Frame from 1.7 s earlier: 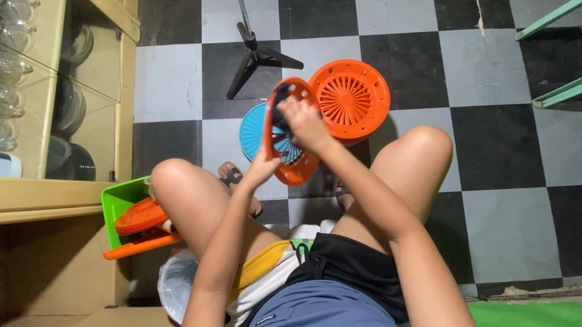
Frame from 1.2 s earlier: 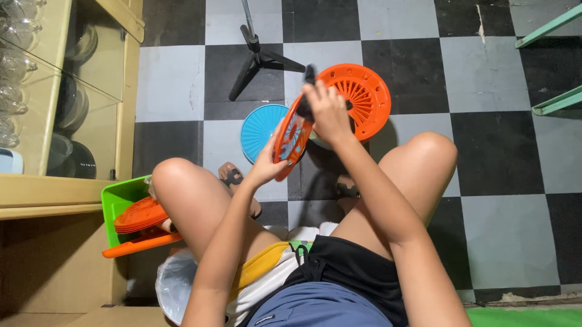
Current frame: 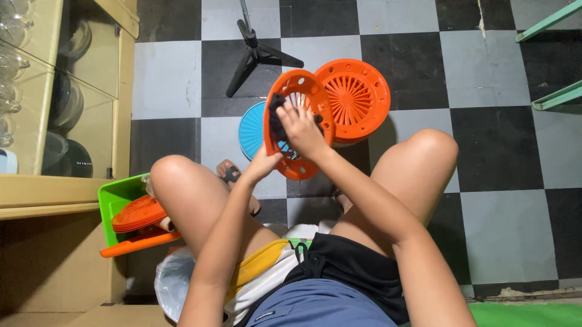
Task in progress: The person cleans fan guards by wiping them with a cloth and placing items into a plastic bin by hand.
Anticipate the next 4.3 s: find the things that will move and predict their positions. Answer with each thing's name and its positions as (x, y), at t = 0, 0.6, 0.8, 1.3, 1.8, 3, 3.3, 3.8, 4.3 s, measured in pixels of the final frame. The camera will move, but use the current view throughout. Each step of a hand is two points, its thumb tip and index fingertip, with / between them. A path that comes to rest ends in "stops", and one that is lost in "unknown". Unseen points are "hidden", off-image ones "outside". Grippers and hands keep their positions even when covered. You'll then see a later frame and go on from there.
orange slotted plastic fan guard: (296, 125) (296, 135) (299, 129) (301, 128) (308, 125) (304, 124) (304, 124) (295, 117) (290, 113)
black cloth: (281, 117) (297, 108) (277, 114) (283, 124) (290, 141) (307, 108) (304, 120) (296, 106) (301, 105)
left hand: (282, 154)/(283, 133) (289, 161)/(280, 119) (284, 158)/(283, 130) (288, 160)/(289, 135) (286, 158)/(284, 140) (283, 158)/(286, 149) (283, 156)/(285, 145) (276, 153)/(280, 129) (269, 150)/(272, 132)
right hand: (293, 121)/(285, 106) (300, 122)/(289, 99) (289, 121)/(274, 112) (289, 126)/(271, 117) (288, 140)/(274, 114) (314, 105)/(299, 80) (297, 118)/(304, 67) (296, 149)/(292, 95) (327, 123)/(321, 81)

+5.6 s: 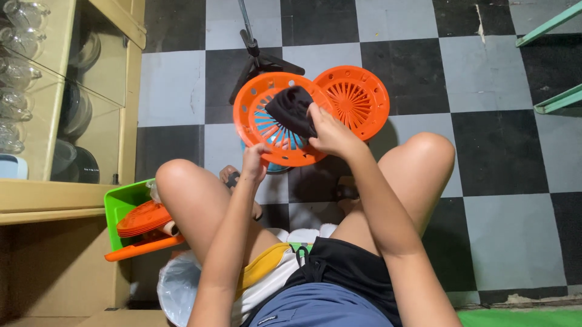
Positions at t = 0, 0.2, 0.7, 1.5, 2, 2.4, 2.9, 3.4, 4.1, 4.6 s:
orange slotted plastic fan guard: (285, 119) (304, 129) (305, 125) (310, 133) (303, 131) (290, 117) (307, 128) (307, 130) (302, 131) (308, 131)
black cloth: (293, 111) (312, 126) (299, 108) (317, 90) (290, 107) (277, 130) (283, 134) (305, 98) (327, 92) (314, 90)
left hand: (267, 149)/(267, 132) (277, 154)/(281, 136) (269, 154)/(280, 133) (281, 164)/(282, 137) (276, 157)/(277, 140) (264, 150)/(265, 138) (275, 156)/(277, 141) (275, 162)/(281, 142) (278, 164)/(277, 132) (293, 165)/(288, 125)
right hand: (311, 140)/(309, 115) (328, 134)/(321, 127) (292, 133)/(296, 99) (317, 99)/(316, 75) (288, 127)/(300, 92) (275, 153)/(287, 126) (278, 134)/(284, 109) (318, 117)/(304, 91) (328, 106)/(328, 74) (301, 111)/(311, 86)

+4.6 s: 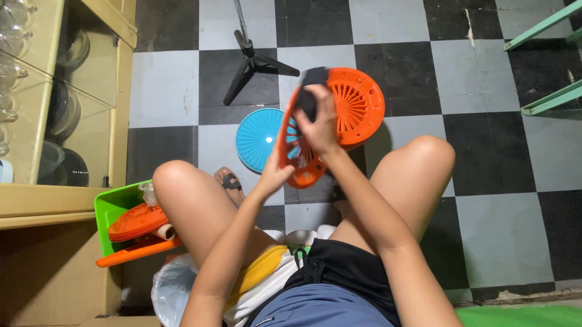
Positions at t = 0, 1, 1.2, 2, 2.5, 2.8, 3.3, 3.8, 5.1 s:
orange slotted plastic fan guard: (305, 134) (299, 148) (301, 146) (296, 145) (297, 144) (293, 133) (297, 141) (291, 141) (289, 137)
black cloth: (310, 94) (301, 107) (333, 106) (293, 114) (290, 115) (325, 104) (321, 103) (318, 106) (306, 118)
left hand: (289, 168)/(284, 128) (279, 165)/(285, 136) (276, 172)/(286, 132) (276, 158)/(280, 125) (275, 158)/(282, 130) (276, 160)/(283, 126) (273, 163)/(285, 126) (268, 162)/(281, 126) (268, 157)/(278, 126)
right hand: (298, 115)/(307, 90) (295, 122)/(284, 114) (327, 113)/(321, 87) (285, 128)/(274, 120) (285, 130)/(271, 125) (328, 102)/(324, 85) (325, 110)/(317, 87) (320, 106)/(313, 89) (299, 120)/(293, 113)

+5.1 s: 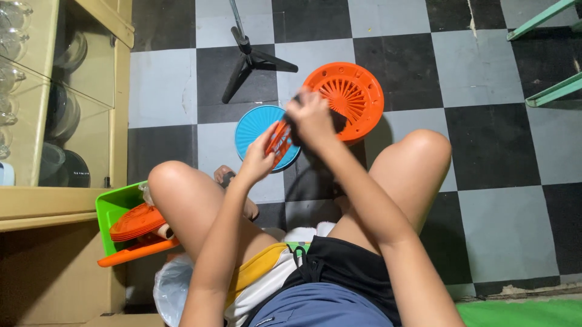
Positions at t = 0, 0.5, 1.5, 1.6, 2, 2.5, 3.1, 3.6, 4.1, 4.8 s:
orange slotted plastic fan guard: (287, 133) (285, 136) (298, 139) (293, 140) (277, 123) (273, 119) (302, 137) (268, 110) (282, 125) (308, 140)
black cloth: (304, 113) (315, 102) (328, 103) (324, 86) (264, 134) (260, 147) (288, 89) (257, 149) (296, 139) (269, 128)
left hand: (267, 154)/(276, 122) (260, 160)/(277, 122) (265, 138)/(267, 123) (258, 137)/(262, 125) (238, 135)/(238, 124) (223, 124)/(229, 116) (263, 136)/(270, 128) (218, 126)/(228, 115) (234, 125)/(250, 119) (263, 139)/(266, 124)
right hand: (297, 116)/(290, 108) (320, 104)/(312, 84) (335, 100)/(328, 72) (324, 87)/(333, 61) (270, 165)/(259, 134) (256, 178)/(242, 158) (291, 116)/(277, 104) (270, 173)/(253, 157) (295, 117)/(303, 103) (267, 156)/(257, 118)

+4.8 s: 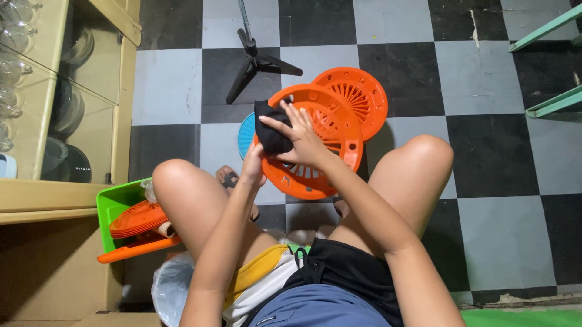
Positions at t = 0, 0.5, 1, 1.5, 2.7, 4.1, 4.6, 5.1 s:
orange slotted plastic fan guard: (311, 142) (269, 114) (304, 138) (292, 128) (296, 129) (285, 119) (309, 138) (272, 111)
black cloth: (274, 129) (282, 129) (298, 108) (278, 127) (316, 92) (283, 108) (302, 104) (268, 145)
left hand: (267, 139)/(270, 124) (220, 125)/(229, 114) (261, 132)/(269, 123) (244, 130)/(254, 120) (251, 133)/(261, 121) (236, 131)/(250, 122) (274, 138)/(282, 126) (234, 122)/(245, 113)
right hand: (270, 157)/(262, 118) (292, 148)/(273, 130) (298, 125)/(297, 96) (283, 123)/(279, 97) (322, 109)/(318, 80) (278, 148)/(285, 96) (298, 123)/(302, 84) (278, 168)/(261, 142)

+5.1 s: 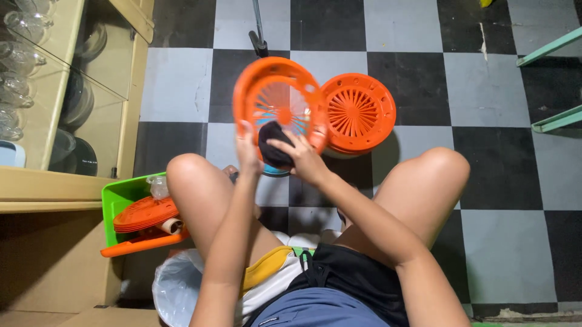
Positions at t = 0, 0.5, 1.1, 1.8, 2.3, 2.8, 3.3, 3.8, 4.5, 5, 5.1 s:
orange slotted plastic fan guard: (281, 113) (322, 143) (325, 143) (327, 155) (307, 140) (312, 134) (300, 124) (305, 129) (309, 120) (305, 125) (310, 134)
black cloth: (276, 145) (307, 108) (307, 108) (308, 101) (343, 109) (279, 138) (280, 131) (292, 131) (284, 130) (284, 136) (299, 127)
left hand: (243, 121)/(254, 113) (278, 140)/(287, 132) (279, 138)/(290, 132) (288, 149)/(295, 144) (284, 150)/(283, 132) (291, 162)/(290, 138) (277, 150)/(277, 124) (285, 150)/(287, 124) (291, 152)/(291, 132) (287, 156)/(292, 138) (288, 160)/(291, 137)
right hand: (285, 168)/(269, 142) (317, 128)/(307, 97) (314, 130)/(304, 98) (313, 115)/(304, 91) (338, 109)/(342, 82) (281, 147)/(267, 139) (288, 141)/(277, 121) (294, 148)/(283, 124) (290, 130)/(278, 116) (294, 138)/(287, 116) (308, 124)/(304, 107)

